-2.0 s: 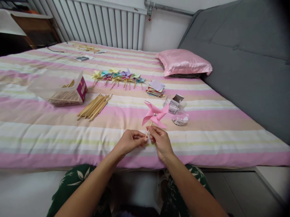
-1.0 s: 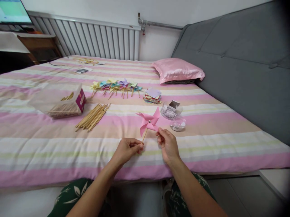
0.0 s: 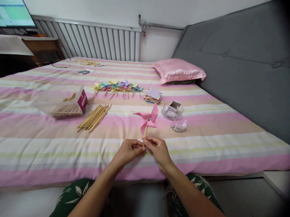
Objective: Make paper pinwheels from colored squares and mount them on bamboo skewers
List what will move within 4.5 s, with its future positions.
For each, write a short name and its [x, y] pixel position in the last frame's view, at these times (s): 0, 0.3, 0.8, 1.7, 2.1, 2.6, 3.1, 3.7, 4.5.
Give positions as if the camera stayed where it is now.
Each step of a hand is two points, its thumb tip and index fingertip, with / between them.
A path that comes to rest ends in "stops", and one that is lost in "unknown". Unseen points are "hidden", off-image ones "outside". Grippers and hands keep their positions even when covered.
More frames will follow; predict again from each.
pink paper pinwheel on a bamboo skewer: [148, 120] [148, 120] [148, 122] [152, 118] [148, 115] [141, 112] [143, 112] [154, 120] [137, 110]
left hand: [148, 149]/[148, 149] [148, 148]/[148, 150] [149, 149]/[146, 151] [148, 147]/[147, 150] [145, 142]/[143, 144] [140, 138]/[139, 140] [140, 138]/[139, 140] [143, 144]/[143, 148] [134, 135]/[133, 137]
right hand: [144, 140]/[142, 140] [144, 140]/[142, 139] [144, 140]/[141, 140] [144, 140]/[145, 137] [143, 140]/[143, 138] [142, 142]/[142, 141] [149, 136]/[150, 131] [167, 126]/[166, 127] [161, 129]/[159, 130]

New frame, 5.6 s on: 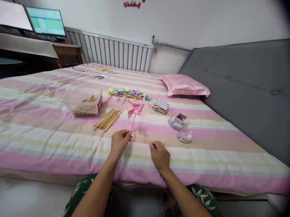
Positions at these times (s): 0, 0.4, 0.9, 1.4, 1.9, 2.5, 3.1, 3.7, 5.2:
pink paper pinwheel on a bamboo skewer: [136, 110] [132, 108] [128, 108] [129, 106] [143, 90] [149, 95] [157, 98] [157, 98] [150, 96]
left hand: [133, 132]/[132, 134] [128, 131]/[129, 133] [124, 129]/[124, 132] [129, 122]/[127, 125] [146, 104]/[144, 107] [148, 109]/[145, 111] [150, 112]/[148, 115] [151, 113]/[149, 115] [149, 110]/[146, 112]
right hand: [153, 144]/[151, 146] [148, 137]/[149, 141] [144, 111]/[144, 107] [151, 107]/[152, 102] [157, 104]/[160, 98] [150, 102]/[153, 102] [161, 100]/[160, 101] [160, 100]/[159, 102] [157, 103]/[159, 98]

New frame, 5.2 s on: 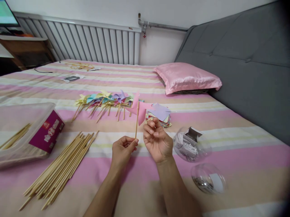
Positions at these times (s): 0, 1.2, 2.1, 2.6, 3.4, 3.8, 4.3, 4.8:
pink paper pinwheel on a bamboo skewer: [139, 110] [139, 110] [138, 108] [149, 108] [154, 109] [154, 106] [153, 105] [160, 107]
left hand: [140, 140]/[136, 142] [140, 139]/[136, 142] [138, 140]/[136, 143] [142, 142]/[141, 144] [139, 144]/[140, 141] [141, 145]/[140, 143] [145, 148]/[139, 143] [143, 146]/[141, 140]
right hand: [154, 135]/[157, 122] [150, 133]/[157, 121] [153, 135]/[157, 122] [138, 126]/[134, 131] [153, 121]/[155, 133] [152, 123]/[153, 137] [150, 123]/[151, 137] [153, 121]/[152, 134]

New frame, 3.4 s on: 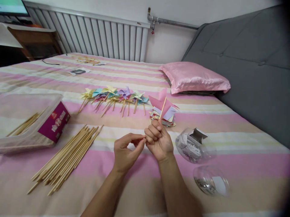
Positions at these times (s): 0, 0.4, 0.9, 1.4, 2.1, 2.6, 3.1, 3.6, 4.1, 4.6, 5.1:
pink paper pinwheel on a bamboo skewer: [162, 106] [163, 103] [162, 102] [168, 105] [158, 103] [163, 105] [162, 106] [163, 106] [155, 105] [144, 106] [130, 107]
left hand: [145, 140]/[145, 138] [146, 142]/[145, 139] [150, 144]/[144, 139] [148, 142]/[146, 136] [140, 141]/[142, 142] [141, 141]/[144, 140] [143, 140]/[146, 141] [142, 142]/[145, 143] [146, 141]/[147, 139] [145, 140]/[145, 138] [138, 134]/[137, 134]
right hand: [159, 119]/[161, 131] [159, 120]/[159, 134] [157, 120]/[157, 134] [160, 118]/[159, 132] [150, 122]/[147, 133] [156, 119]/[152, 129] [156, 118]/[153, 129] [156, 118]/[153, 129] [147, 122]/[142, 131] [139, 124]/[134, 131] [138, 126]/[139, 123]

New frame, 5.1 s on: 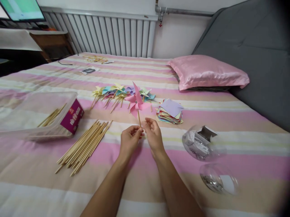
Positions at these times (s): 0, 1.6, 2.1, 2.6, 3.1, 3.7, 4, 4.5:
pink paper pinwheel on a bamboo skewer: [137, 102] [103, 88] [110, 87] [118, 84] stops
left hand: [144, 129]/[143, 129] [104, 104]/[100, 100] [119, 90]/[118, 89] [169, 114]/[174, 107] [172, 114]/[174, 109] stops
right hand: [144, 122]/[145, 119] [144, 123]/[144, 124] [152, 120]/[151, 121] [166, 117]/[162, 118] [165, 117]/[161, 118] stops

